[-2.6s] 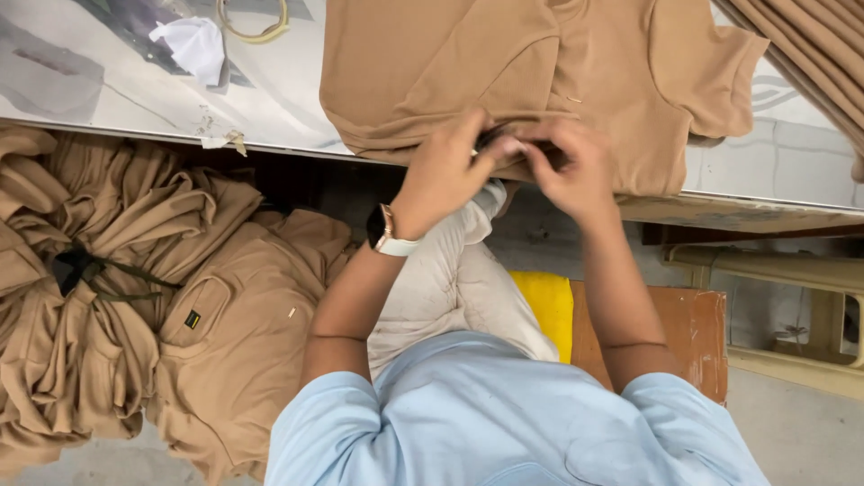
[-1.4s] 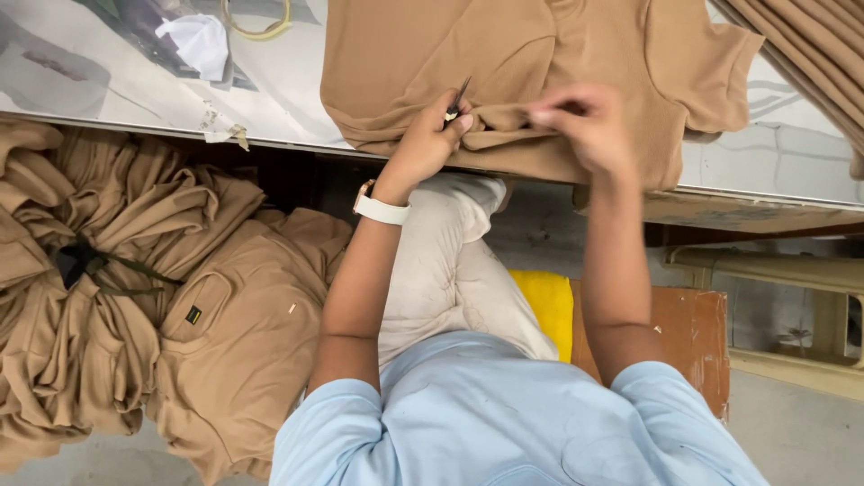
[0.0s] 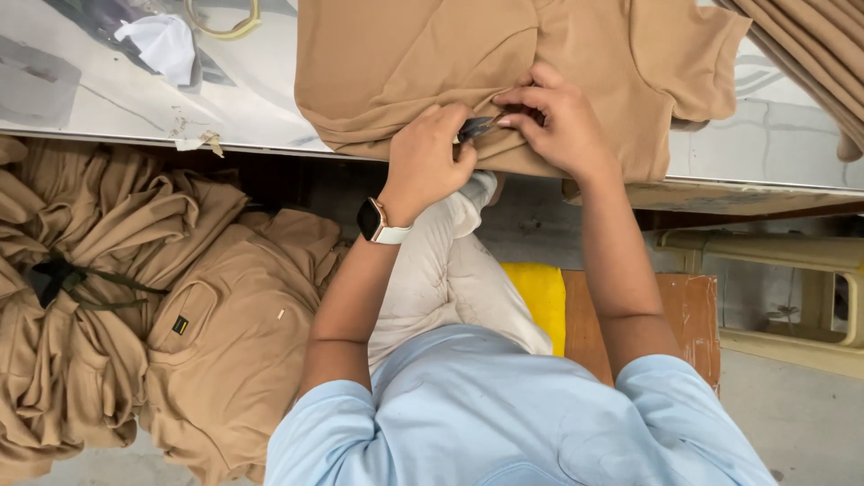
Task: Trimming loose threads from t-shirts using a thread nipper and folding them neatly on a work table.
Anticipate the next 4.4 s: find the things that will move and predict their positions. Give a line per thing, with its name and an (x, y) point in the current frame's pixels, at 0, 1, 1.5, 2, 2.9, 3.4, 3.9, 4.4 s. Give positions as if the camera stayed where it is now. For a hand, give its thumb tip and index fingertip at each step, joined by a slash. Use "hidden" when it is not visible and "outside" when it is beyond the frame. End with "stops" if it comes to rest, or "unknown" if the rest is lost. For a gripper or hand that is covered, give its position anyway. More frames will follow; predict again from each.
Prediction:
black thread nipper: (474, 128) (494, 103) (468, 97) (489, 105) (422, 123) (419, 140) (428, 151) (471, 178)
left hand: (467, 146)/(467, 129) (491, 113)/(476, 111) (476, 104)/(467, 101) (492, 117)/(476, 105) (442, 114)/(436, 126) (413, 114)/(438, 85) (420, 122)/(444, 104) (470, 169)/(469, 158)
right hand: (503, 115)/(494, 98) (512, 90)/(512, 96) (551, 87)/(548, 98) (516, 91)/(511, 99) (574, 110)/(566, 105) (595, 114)/(586, 106) (537, 132)/(542, 111) (498, 160)/(496, 145)

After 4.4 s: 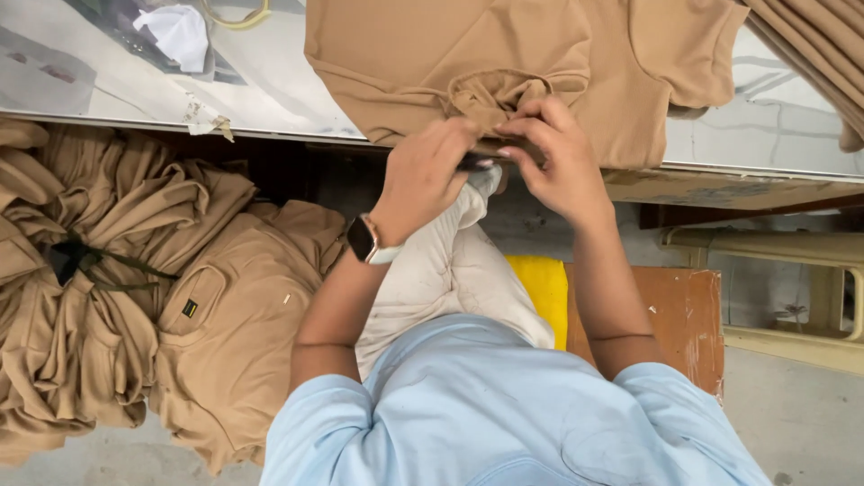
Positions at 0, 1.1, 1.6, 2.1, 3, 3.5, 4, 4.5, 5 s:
tan t-shirt: (508, 61) (504, 54) (504, 42) (514, 50) (519, 43) (523, 38) (536, 29) (553, 43) (551, 54)
black thread nipper: (475, 163) (427, 79) (487, 111) outside outside outside (370, 150) (425, 176) (413, 152)
left hand: (474, 155)/(474, 143) (452, 90)/(448, 79) (491, 136)/(482, 111) outside unknown
right hand: (501, 145)/(500, 130) (618, 91)/(596, 116) (561, 116)/(572, 103) (715, 78)/(733, 90) unknown

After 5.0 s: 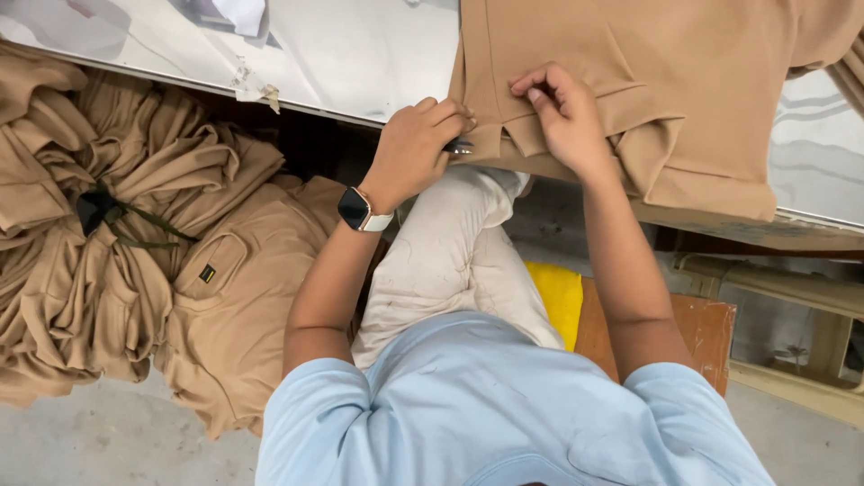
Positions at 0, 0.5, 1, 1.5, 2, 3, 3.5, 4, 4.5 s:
tan t-shirt: (624, 65) (619, 67) (628, 56) (624, 60) (622, 49) (562, 62) (565, 65) (575, 71) (569, 83)
black thread nipper: (458, 146) (472, 167) (468, 108) (476, 101) (485, 91) (352, 82) (352, 85) (347, 118) (350, 144)
left hand: (441, 138)/(469, 129) (460, 157)/(480, 139) (457, 97)/(457, 87) (482, 112)/(471, 97) (487, 97)/(482, 85) (373, 76)/(356, 73) (374, 70)/(357, 74) (359, 102)/(351, 108) (370, 131)/(359, 139)
right hand: (536, 90)/(521, 92) (551, 144)/(549, 132) (534, 77)/(527, 73) (524, 90)/(521, 97) (628, 78)/(616, 68) (732, 142)/(743, 128) (803, 157)/(780, 146) (763, 189)/(728, 211) (737, 201)/(741, 216)

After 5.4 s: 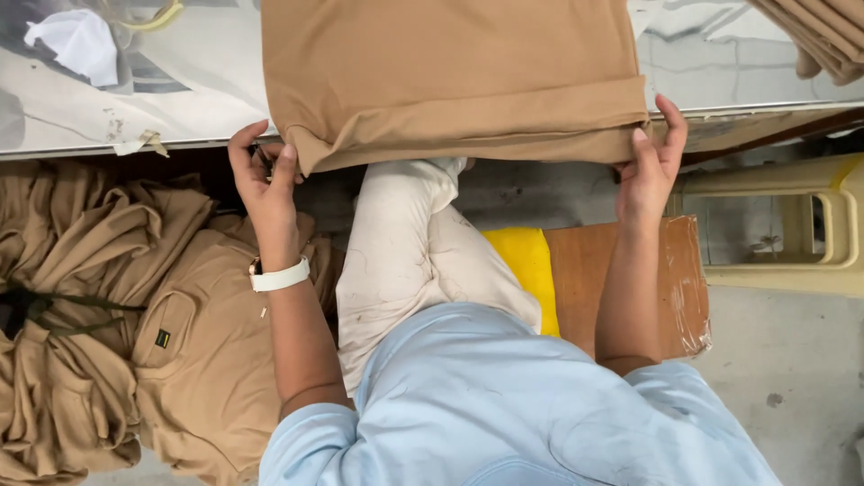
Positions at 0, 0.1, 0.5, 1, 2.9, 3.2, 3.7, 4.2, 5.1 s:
tan t-shirt: (450, 51) (447, 51) (449, 50) (453, 59) outside outside (434, 41) (432, 76) (431, 94)
black thread nipper: (265, 162) (269, 160) (269, 165) (264, 164) hidden (221, 111) (270, 212) (286, 252) (271, 264)
left hand: (287, 147)/(263, 126) (283, 154)/(276, 139) (304, 155)/(284, 156) (298, 151)/(273, 147) outside (238, 137)/(236, 103) (277, 226)/(286, 207) (296, 263)/(308, 252) (282, 273)/(295, 264)
right hand: (644, 132)/(657, 111) (645, 129)/(652, 125) (622, 131)/(649, 113) (628, 150)/(634, 134) outside (630, 122)/(646, 116) (609, 206)/(600, 206) (583, 248)/(573, 255) (626, 223)/(602, 218)

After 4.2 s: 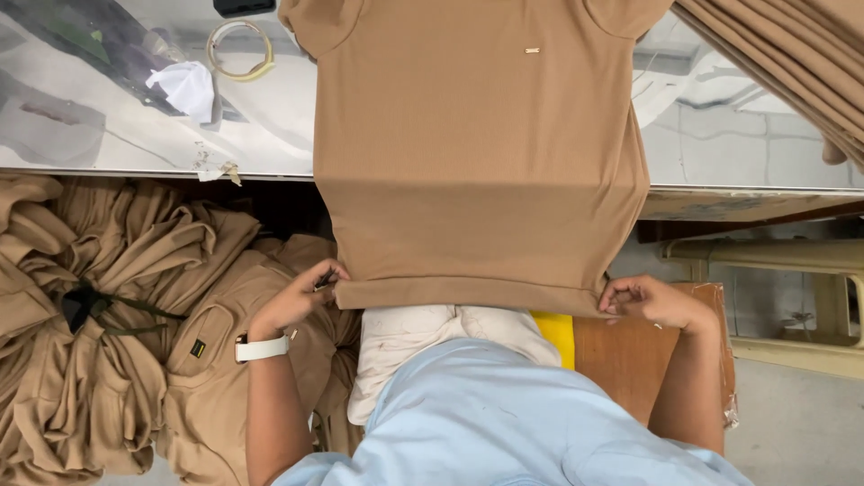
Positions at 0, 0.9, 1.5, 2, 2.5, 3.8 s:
tan t-shirt: (479, 135) (479, 152) (465, 145) (468, 132) (468, 132) (468, 121)
black thread nipper: (324, 281) (310, 291) (487, 81) (490, 93) (378, 74) (246, 97)
left hand: (334, 292)/(347, 283) (322, 301)/(336, 294) (482, 87)/(494, 86) (480, 89)/(508, 87) (382, 82)/(393, 53) outside
right hand: (612, 308)/(602, 313) (658, 288)/(634, 281) (516, 94)/(519, 47) (505, 112)/(528, 24) (507, 118)/(531, 24) outside

